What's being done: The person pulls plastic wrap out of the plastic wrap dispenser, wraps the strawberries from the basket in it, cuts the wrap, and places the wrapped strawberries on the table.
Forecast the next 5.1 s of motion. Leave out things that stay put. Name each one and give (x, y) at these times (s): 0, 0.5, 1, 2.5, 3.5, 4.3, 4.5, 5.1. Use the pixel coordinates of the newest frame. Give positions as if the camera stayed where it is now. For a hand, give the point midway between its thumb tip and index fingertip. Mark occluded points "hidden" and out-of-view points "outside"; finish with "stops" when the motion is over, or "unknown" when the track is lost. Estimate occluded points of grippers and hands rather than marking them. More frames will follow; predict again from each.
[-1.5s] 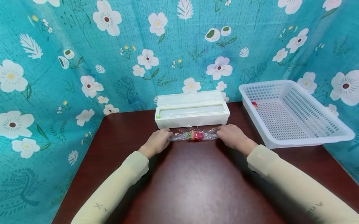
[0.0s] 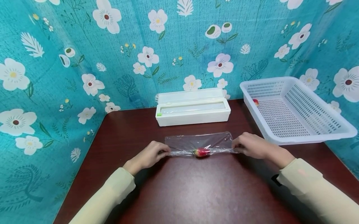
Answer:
red strawberry: (201, 152) (201, 153) (199, 152) (198, 151) (197, 146) stops
left hand: (173, 154) (171, 154) (170, 154) (171, 154) (170, 149) (175, 146) (182, 146) (181, 150)
right hand: (237, 151) (236, 150) (234, 151) (231, 151) (232, 147) (229, 141) (222, 139) (217, 147)

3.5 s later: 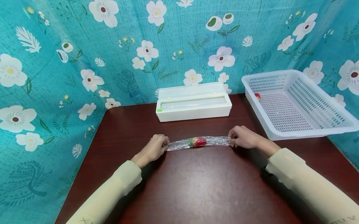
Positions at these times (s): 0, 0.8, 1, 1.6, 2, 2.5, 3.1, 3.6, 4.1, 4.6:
clear plastic wrap sheet: (199, 142) (199, 141) (201, 141) (198, 140) (198, 140) (198, 138) (197, 138) (192, 139) (192, 138) (192, 135)
left hand: (171, 145) (175, 141) (182, 142) (181, 146) (185, 143) (184, 142) (183, 142) (188, 140) (188, 137) (191, 135)
right hand: (233, 142) (230, 137) (223, 135) (218, 142) (219, 142) (219, 140) (220, 140) (201, 140) (200, 141) (199, 137)

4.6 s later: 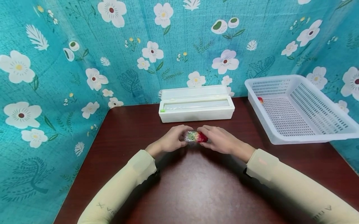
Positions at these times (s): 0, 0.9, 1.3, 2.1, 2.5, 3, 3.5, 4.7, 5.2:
left hand: (193, 136) (194, 137) (198, 139) (201, 142) (202, 143) (202, 144) (201, 140) (199, 135) (200, 135)
right hand: (202, 139) (200, 139) (199, 139) (203, 146) (204, 147) (203, 147) (205, 144) (213, 135) (217, 131)

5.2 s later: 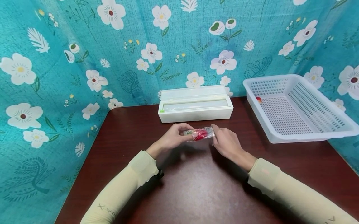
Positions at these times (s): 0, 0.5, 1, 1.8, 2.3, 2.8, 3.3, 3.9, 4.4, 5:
red strawberry: (199, 134) (198, 133) (198, 133) (200, 136) (203, 139) stops
right hand: (216, 131) (210, 134) (210, 135) (211, 133) (210, 137) (209, 136) (208, 133) (208, 133) (207, 134) (206, 141)

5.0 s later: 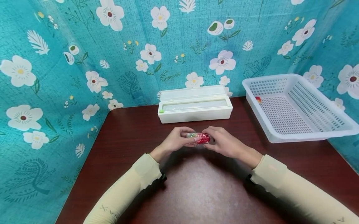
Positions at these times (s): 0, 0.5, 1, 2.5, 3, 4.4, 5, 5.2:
red strawberry: (201, 138) (200, 141) (201, 142) (158, 132) (147, 128) (145, 130) hidden hidden
clear plastic wrap sheet: (200, 138) (199, 141) (199, 142) (158, 132) (147, 128) (146, 129) hidden hidden
left hand: (200, 137) (200, 142) (201, 142) (160, 135) (148, 132) (145, 131) (173, 111) (181, 111)
right hand: (205, 141) (203, 144) (204, 144) (192, 135) (203, 144) (214, 143) (215, 114) (217, 107)

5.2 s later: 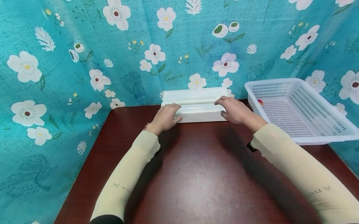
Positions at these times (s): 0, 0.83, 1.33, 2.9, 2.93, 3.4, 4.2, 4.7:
clear plastic wrap sheet: hidden hidden hidden (201, 106) (200, 106) (202, 107) (202, 114) (202, 119)
left hand: (184, 112) (191, 111) (188, 110) (180, 108) (180, 109) (180, 112) (176, 122) (179, 128)
right hand: (221, 109) (223, 105) (226, 105) (227, 105) (228, 105) (232, 108) (235, 118) (234, 127)

